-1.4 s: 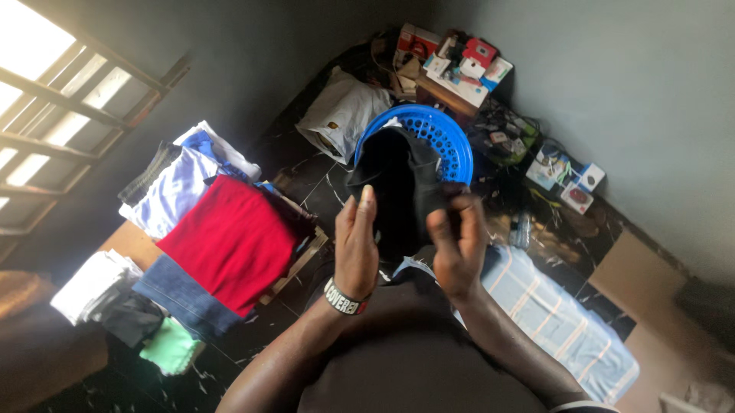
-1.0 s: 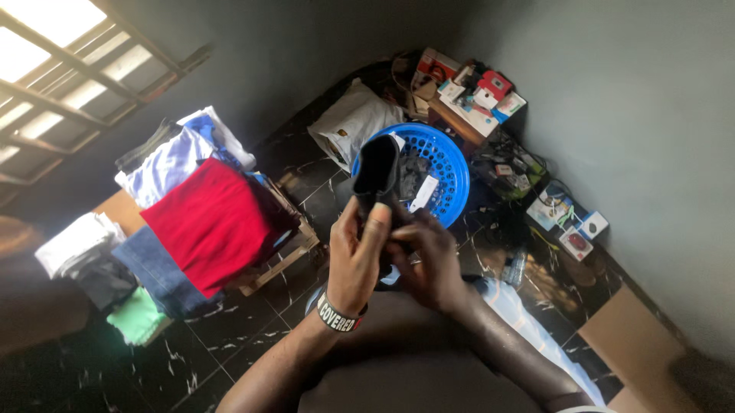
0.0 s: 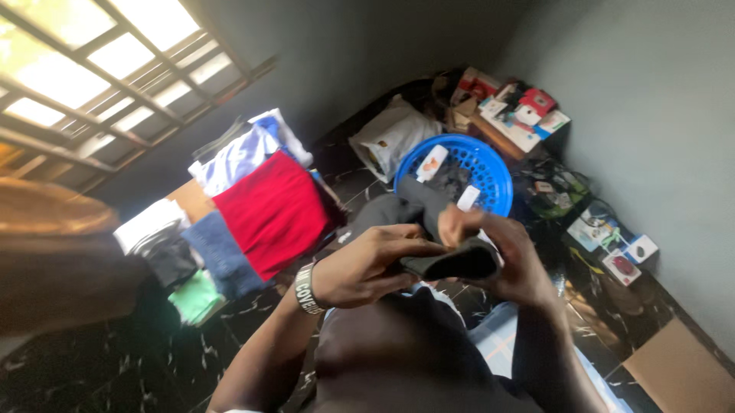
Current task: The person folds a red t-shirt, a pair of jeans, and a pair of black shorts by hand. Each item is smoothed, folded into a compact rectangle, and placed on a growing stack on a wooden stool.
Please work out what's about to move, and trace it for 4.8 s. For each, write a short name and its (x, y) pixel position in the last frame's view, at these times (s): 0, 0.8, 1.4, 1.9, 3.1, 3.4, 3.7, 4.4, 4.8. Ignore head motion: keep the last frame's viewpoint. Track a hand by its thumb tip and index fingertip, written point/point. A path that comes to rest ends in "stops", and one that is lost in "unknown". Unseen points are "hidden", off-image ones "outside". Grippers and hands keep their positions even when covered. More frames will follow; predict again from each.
black shorts: (431, 239) (447, 244) (478, 222) (465, 214) (421, 264) (433, 263) (458, 242) (440, 225) (437, 227)
left hand: (411, 282)/(444, 250) (388, 238)/(393, 212) (418, 189)/(428, 174) (447, 156)/(460, 140) (472, 200)/(489, 207) (420, 199)/(432, 203) (405, 213)/(426, 223) (398, 202)/(413, 202) (393, 199)/(389, 206)
right hand: (443, 269)/(453, 232) (483, 237)/(482, 222) (549, 216)/(554, 218) (478, 273)/(506, 247) (461, 323)/(443, 303) (477, 290)/(456, 272) (519, 245)/(483, 235) (494, 244)/(481, 226) (473, 248)/(476, 228)

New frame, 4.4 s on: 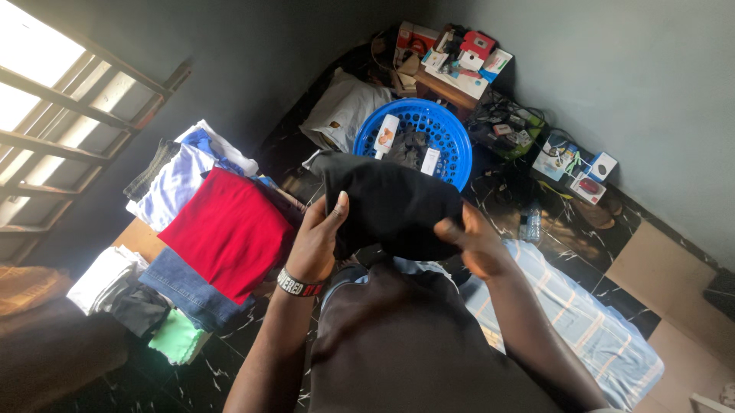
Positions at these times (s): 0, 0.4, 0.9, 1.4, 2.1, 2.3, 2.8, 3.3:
black shorts: (393, 206) (388, 211) (404, 207) (398, 202) (396, 205) (395, 201) (408, 204) (450, 264)
left hand: (343, 195)/(360, 191) (335, 194)/(337, 201) (354, 225)/(347, 181) (344, 211)/(339, 188) (338, 206)/(327, 188) (334, 202)/(321, 185) (344, 199)/(333, 178) (393, 175)/(380, 169)
right hand: (449, 213)/(435, 197) (428, 223)/(428, 201) (450, 203)/(477, 162) (430, 239)/(442, 182) (435, 234)/(454, 192) (436, 232)/(453, 189) (456, 232)/(468, 209) (460, 258)/(465, 221)

